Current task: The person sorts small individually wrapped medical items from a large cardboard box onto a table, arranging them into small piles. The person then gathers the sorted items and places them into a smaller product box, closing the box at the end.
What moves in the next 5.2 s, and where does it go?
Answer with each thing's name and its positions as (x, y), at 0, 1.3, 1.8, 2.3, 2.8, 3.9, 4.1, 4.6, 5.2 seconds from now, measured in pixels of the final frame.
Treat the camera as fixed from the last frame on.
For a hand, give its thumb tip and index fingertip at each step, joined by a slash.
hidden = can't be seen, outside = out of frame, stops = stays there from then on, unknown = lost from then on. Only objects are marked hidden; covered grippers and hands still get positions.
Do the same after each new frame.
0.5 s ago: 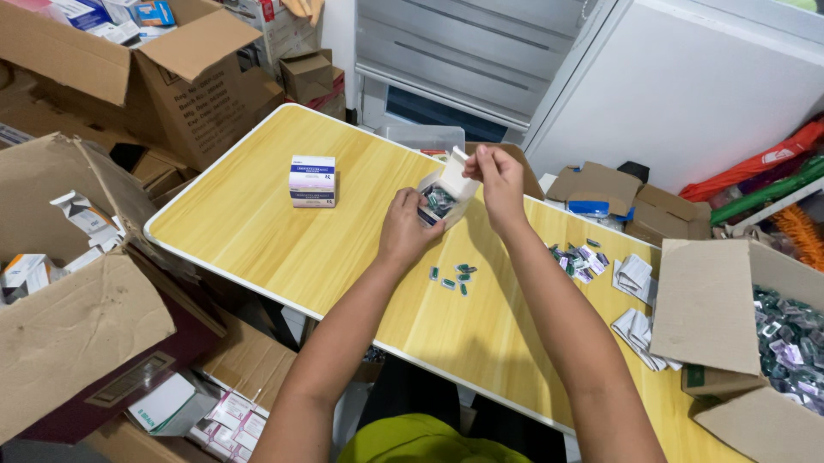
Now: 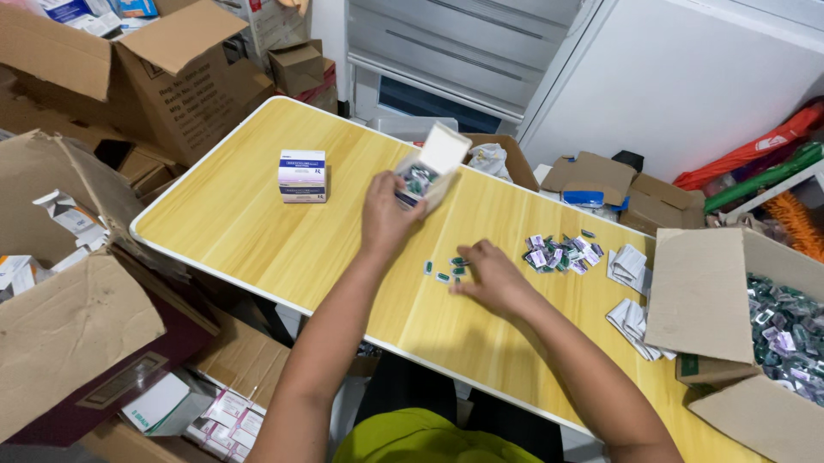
white and purple product box: (421, 181) (436, 194) (440, 201) (386, 155) (396, 172) (441, 208) stops
left hand: (423, 202)/(399, 188) (435, 217)/(416, 196) (442, 222)/(423, 201) (393, 180)/(368, 168) (401, 192)/(377, 177) (450, 227)/(420, 193) (431, 205)/(417, 193) (439, 222)/(424, 187) (425, 219)/(425, 201)
right hand: (456, 282)/(461, 251) (469, 173)/(463, 175) (444, 168)/(444, 170) (473, 161)/(472, 157) (421, 209)/(413, 205) (478, 194)/(479, 187) (465, 209)/(480, 192) (449, 209)/(477, 171) (456, 215)/(455, 206)

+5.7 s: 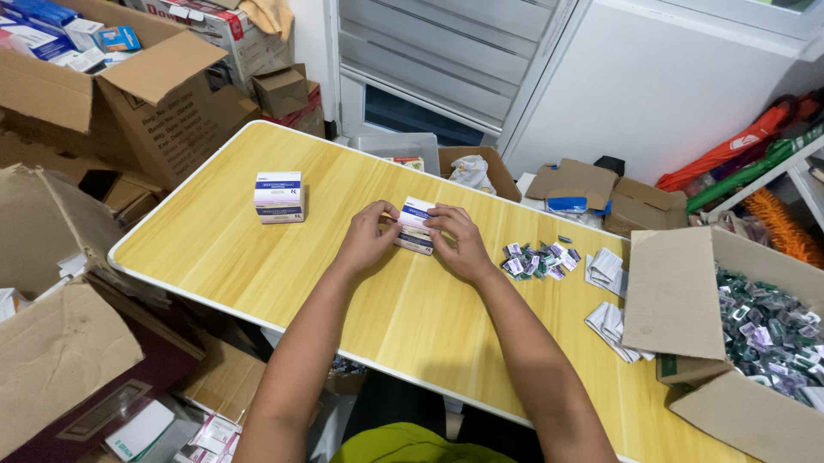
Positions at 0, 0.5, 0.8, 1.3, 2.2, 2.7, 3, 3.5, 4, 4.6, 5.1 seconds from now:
white and purple product box: (416, 225) (417, 225) (418, 226) (424, 223) (423, 223) (424, 226) (423, 224) (324, 193) (338, 205) stops
left hand: (399, 223)/(395, 218) (402, 222)/(395, 223) (401, 225)/(395, 222) (406, 235)/(400, 228) (414, 225)/(403, 196) (416, 219)/(405, 191) (419, 250)/(419, 214) (323, 215)/(321, 183) (462, 265)/(470, 226) (625, 333)/(635, 307) (544, 262)/(544, 251)
right hand: (432, 233)/(429, 226) (433, 235)/(429, 228) (432, 235)/(429, 227) (428, 244)/(431, 233) (425, 225)/(442, 204) (434, 227)/(435, 209) (448, 212)/(444, 204) (424, 225)/(423, 216) (540, 244)/(545, 223) (674, 348)/(674, 300) (748, 331)/(742, 297)

